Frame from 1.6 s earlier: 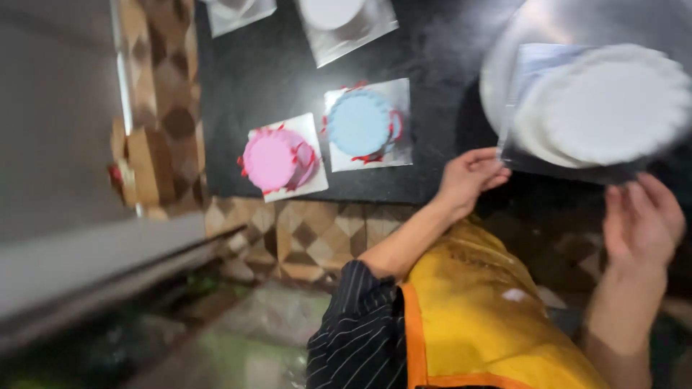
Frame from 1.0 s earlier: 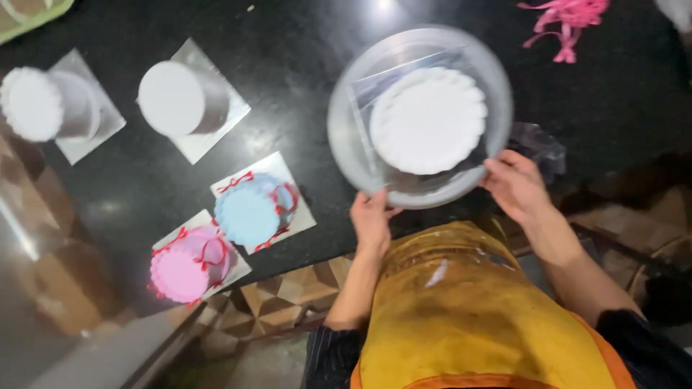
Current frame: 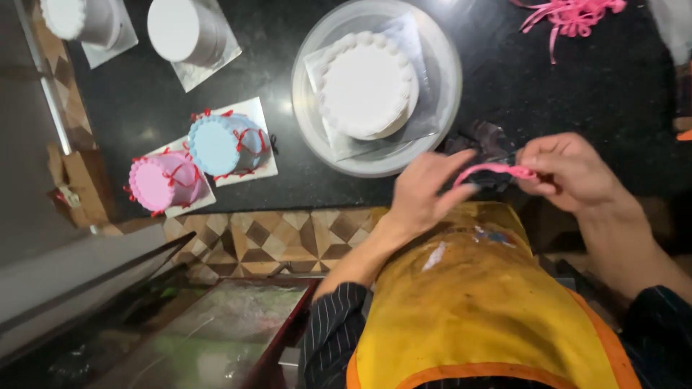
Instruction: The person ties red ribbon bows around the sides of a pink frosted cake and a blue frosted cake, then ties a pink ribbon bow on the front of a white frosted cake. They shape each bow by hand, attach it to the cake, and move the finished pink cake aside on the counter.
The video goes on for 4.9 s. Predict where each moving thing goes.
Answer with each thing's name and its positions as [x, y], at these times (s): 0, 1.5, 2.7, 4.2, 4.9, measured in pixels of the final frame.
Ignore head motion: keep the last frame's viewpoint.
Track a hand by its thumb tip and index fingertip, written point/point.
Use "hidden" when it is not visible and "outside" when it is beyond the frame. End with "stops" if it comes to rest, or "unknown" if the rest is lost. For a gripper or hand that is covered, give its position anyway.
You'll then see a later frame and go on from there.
white frosted cake on silver board: [368, 86] [368, 86] [368, 86] [386, 100] [392, 102]
round silver cake turntable: [376, 89] [376, 89] [376, 89] [392, 103] [395, 106]
pink ribbon bow: [512, 171] [442, 227] [423, 214] [452, 171] [432, 182]
left hand: [462, 185]/[460, 156] [444, 220]/[447, 213] [435, 215]/[433, 206] [343, 178]/[327, 165] [340, 179]/[320, 163]
right hand: [532, 155]/[529, 167] [462, 223]/[462, 229] [444, 213]/[441, 197] [481, 164]/[479, 162] [463, 175]/[464, 172]

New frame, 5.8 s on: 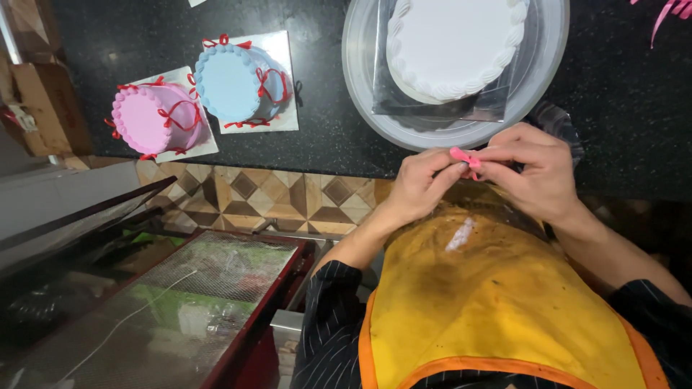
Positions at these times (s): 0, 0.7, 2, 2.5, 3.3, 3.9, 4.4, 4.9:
pink ribbon bow: [468, 160] [464, 124] [460, 100] [460, 100] stops
left hand: [462, 167]/[472, 160] [444, 142]/[440, 135] [437, 127]/[424, 122] [437, 124]/[428, 119] stops
right hand: [478, 165]/[476, 150] [471, 128]/[476, 120] [468, 108]/[478, 102] [468, 108]/[475, 102] [473, 112]/[474, 108] [484, 101]/[489, 95] [468, 109]/[474, 104] [483, 103]/[491, 107]

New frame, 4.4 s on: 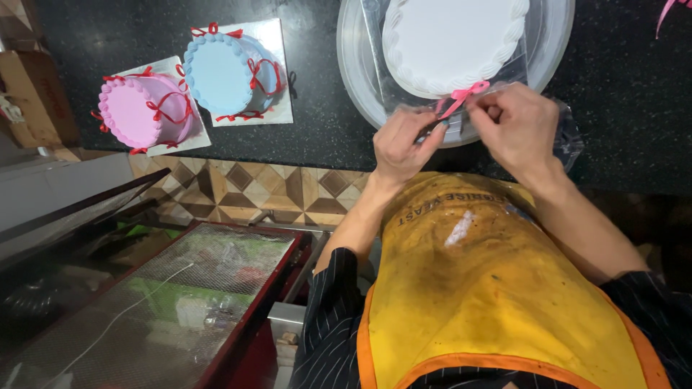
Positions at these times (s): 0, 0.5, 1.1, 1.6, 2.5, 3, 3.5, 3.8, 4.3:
left hand: [442, 123]/[432, 115] [442, 120]/[434, 115] [441, 120]/[435, 116] [440, 117]/[431, 112] [425, 119]/[426, 108] [432, 114]/[430, 106] [434, 108]/[423, 108] stops
right hand: [472, 104]/[478, 99] [488, 97]/[496, 102] [473, 103]/[479, 99] [472, 102]/[480, 102] [440, 113]/[443, 107] [438, 119]/[445, 109] [447, 107]/[455, 107] [449, 114]/[454, 107] [445, 125]/[445, 114]

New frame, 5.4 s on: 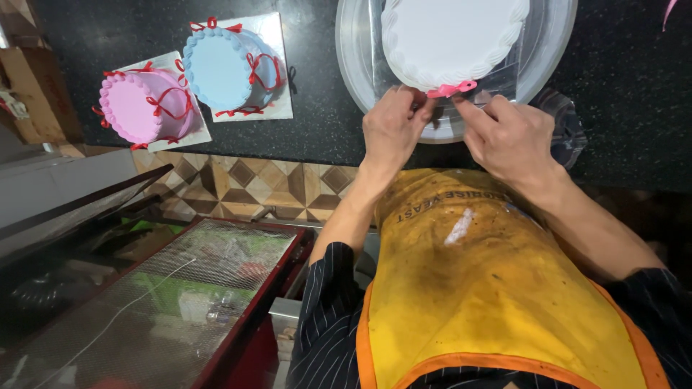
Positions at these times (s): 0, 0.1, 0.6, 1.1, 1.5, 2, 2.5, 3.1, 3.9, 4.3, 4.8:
white frosted cake on silver board: [454, 38] [454, 38] [454, 38] [453, 35] [448, 17] [450, 9] [475, 9] stops
round silver cake turntable: [456, 41] [456, 41] [456, 41] [455, 41] [450, 28] [449, 18] [470, 21] stops
pink ribbon bow: [453, 89] [454, 89] [453, 89] [389, 20] stops
pink ribbon bow: hidden hidden hidden hidden hidden hidden hidden [511, 137] [507, 160] [491, 158] [499, 177]
pile of pink ribbons: hidden hidden hidden [685, 2] outside outside outside stops
left hand: [431, 99]/[419, 102] [431, 99]/[418, 98] [430, 99]/[413, 100] [397, 86]/[391, 93] [344, 107]/[341, 95] [366, 110]/[367, 96] [442, 142]/[448, 129] [502, 159]/[514, 164] [490, 172]/[492, 147] [487, 167]/[489, 153] [488, 180]/[497, 171]
right hand: [472, 119]/[456, 98] [469, 116]/[454, 96] [468, 114]/[460, 100] [524, 99]/[522, 91] [679, 31]/[680, 26] unknown

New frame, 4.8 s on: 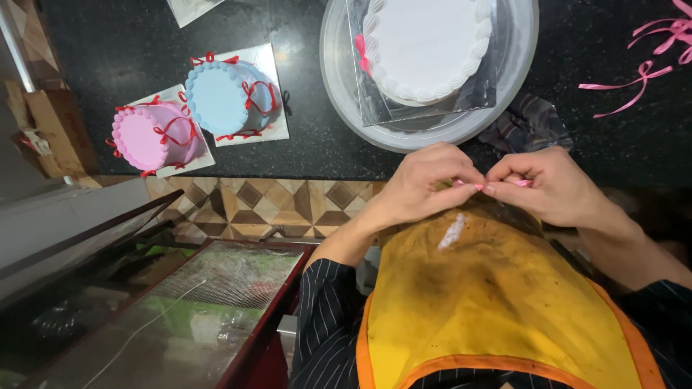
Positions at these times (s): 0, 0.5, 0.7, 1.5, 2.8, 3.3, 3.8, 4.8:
pink ribbon bow: [483, 186] [482, 167] [482, 161] [480, 165] [465, 156] [490, 170] [480, 176] [474, 180]
left hand: [470, 190]/[478, 181] [463, 177]/[472, 154] [472, 178]/[475, 162] [462, 166]/[464, 158] [471, 161]/[465, 154] [481, 180]/[483, 145] [472, 186]/[480, 159] [453, 173]/[457, 165]
right hand: [492, 189]/[489, 187] [499, 173]/[492, 169] [497, 165]/[491, 161] [485, 163]/[492, 150] [489, 170]/[482, 130] [489, 177]/[486, 174] [488, 179]/[485, 172] [480, 185]/[502, 197]

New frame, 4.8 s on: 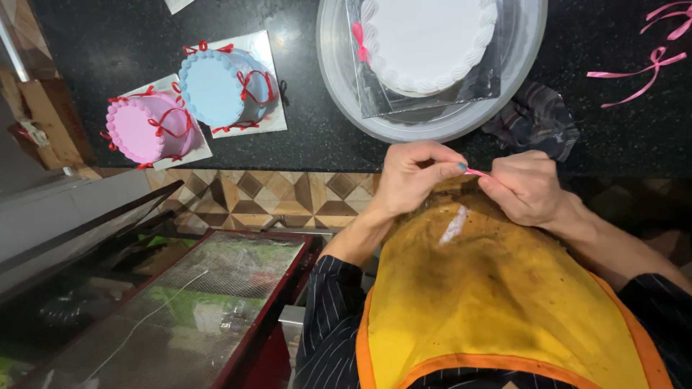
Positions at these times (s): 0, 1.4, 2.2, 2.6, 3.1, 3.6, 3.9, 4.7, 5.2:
pink ribbon bow: [476, 173] [464, 143] [442, 95] [444, 90] [447, 89] [446, 89] [445, 88] [445, 88] [440, 91]
left hand: [455, 166]/[459, 158] [451, 163]/[446, 138] [426, 114]/[419, 110] [426, 112]/[419, 106] [422, 116]/[408, 105] [430, 122]/[409, 110] [437, 122]/[412, 113] [424, 117]/[413, 107] [415, 112]/[408, 107]
right hand: [482, 179]/[504, 190] [469, 144]/[468, 134] [443, 96]/[451, 90] [443, 89]/[454, 86] [469, 101]/[480, 99] [454, 104]/[462, 101] [449, 101]/[453, 97] [452, 114]/[429, 106] [450, 94]/[462, 91]

